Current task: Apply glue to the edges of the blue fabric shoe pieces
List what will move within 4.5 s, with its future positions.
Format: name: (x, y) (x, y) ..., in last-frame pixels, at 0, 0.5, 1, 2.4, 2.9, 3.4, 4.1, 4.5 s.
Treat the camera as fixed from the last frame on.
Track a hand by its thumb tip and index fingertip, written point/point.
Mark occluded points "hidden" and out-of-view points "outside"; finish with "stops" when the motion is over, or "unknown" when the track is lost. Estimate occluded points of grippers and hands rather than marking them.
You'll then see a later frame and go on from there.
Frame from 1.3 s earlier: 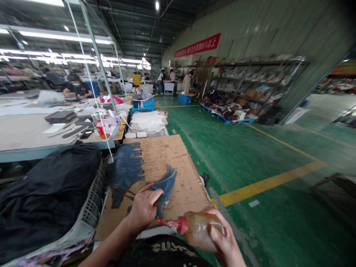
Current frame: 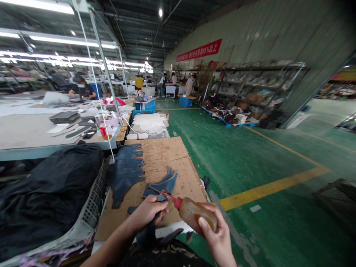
glue bottle with red nozzle: (195, 215) (198, 209) (207, 205) (189, 206) (182, 209) (200, 202) stops
blue fabric shoe piece: (147, 231) (148, 232) (154, 224) hidden (161, 211) (159, 200) (156, 217) (158, 221)
left hand: (169, 201)/(166, 213) (166, 197)/(164, 210) (164, 184)/(164, 195) unknown
right hand: (200, 217)/(200, 209) (203, 210)/(204, 205) (214, 203)/(214, 199) (197, 197)/(187, 190) (192, 202)/(184, 194) (204, 205)/(208, 199) (202, 209)/(206, 202) (202, 208)/(204, 201)

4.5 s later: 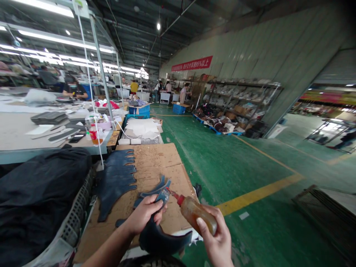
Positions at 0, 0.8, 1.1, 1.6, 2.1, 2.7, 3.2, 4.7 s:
glue bottle with red nozzle: (196, 216) (208, 220) (201, 221) (198, 224) (196, 218) (195, 228) (187, 233) (172, 189)
blue fabric shoe piece: (155, 236) (146, 206) (132, 204) (129, 205) (131, 204) (128, 206) (124, 210) hidden
left hand: (166, 200)/(165, 209) (158, 202)/(166, 201) (155, 199)/(163, 199) (152, 199)/(160, 199) (155, 201)/(161, 201) (153, 202)/(160, 201) (149, 199)/(156, 198) unknown
right hand: (199, 219)/(201, 212) (214, 221)/(212, 212) (206, 220)/(205, 215) (203, 222)/(201, 217) (204, 215)/(201, 209) (202, 224)/(198, 220) (194, 227)/(190, 222) (174, 188)/(169, 184)

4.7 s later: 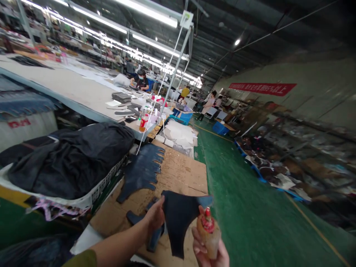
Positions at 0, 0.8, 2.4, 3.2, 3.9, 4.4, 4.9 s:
glue bottle with red nozzle: (209, 232) (151, 204) hidden hidden hidden outside outside
blue fabric shoe piece: hidden (133, 201) (133, 181) stops
blue fabric shoe piece: (154, 234) (154, 234) (179, 213) (195, 227) outside outside outside
right hand: (214, 234)/(205, 221) (154, 200)/(153, 201) unknown

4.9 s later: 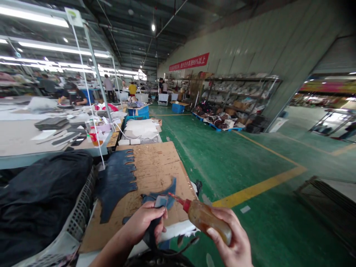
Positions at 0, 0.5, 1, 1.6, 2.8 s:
glue bottle with red nozzle: (207, 220) (194, 224) (184, 222) (204, 219) (195, 223)
blue fabric shoe piece: (153, 234) (141, 234) (140, 236) (146, 238) (129, 211)
left hand: (167, 207)/(166, 219) (156, 208)/(156, 218) (156, 212)/(155, 223) (159, 209)/(159, 216) (146, 208)/(159, 201)
right hand: (210, 231)/(212, 216) (195, 232)/(197, 218) (187, 231)/(189, 217) (211, 223)/(209, 210) (204, 221)/(199, 214)

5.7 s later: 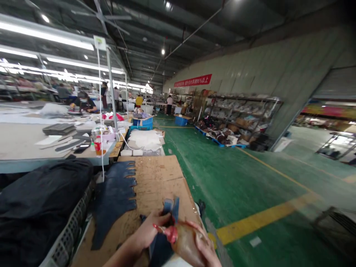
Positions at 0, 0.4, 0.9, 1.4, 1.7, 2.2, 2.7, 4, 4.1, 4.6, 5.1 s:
glue bottle with red nozzle: (188, 243) (201, 237) (201, 241) (202, 239) (200, 237) (206, 240) (210, 245) (211, 250) (207, 249) (205, 258) hidden
blue fabric shoe piece: (162, 241) (156, 233) (152, 248) (153, 258) (155, 254) (156, 262) (157, 260) (138, 225) (138, 225) (140, 231) (136, 240)
left hand: (175, 216)/(176, 225) (165, 210)/(167, 220) (163, 213)/(164, 223) (164, 214)/(164, 224) (169, 218)/(168, 229) (174, 224)/(172, 237) (173, 222)/(171, 235) (158, 226)/(169, 224) (158, 226)/(169, 224) (157, 227)/(168, 225) (154, 228)/(163, 224)
right hand: (203, 241)/(192, 226) (206, 241)/(207, 230) (202, 247)/(204, 233) (206, 248)/(208, 235) (204, 246)/(206, 234) (207, 246)/(210, 234) (212, 251)/(215, 240) (217, 248)/(214, 239) (216, 249)/(212, 241) (214, 252)/(209, 244) unknown

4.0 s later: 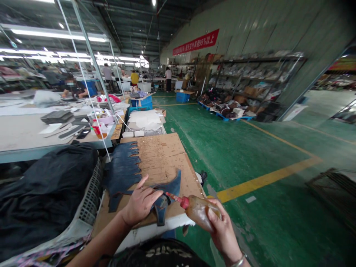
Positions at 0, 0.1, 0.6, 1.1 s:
glue bottle with red nozzle: (201, 211) (199, 211) (196, 217) hidden
blue fabric shoe piece: (133, 197) (134, 197) (136, 201) (134, 208)

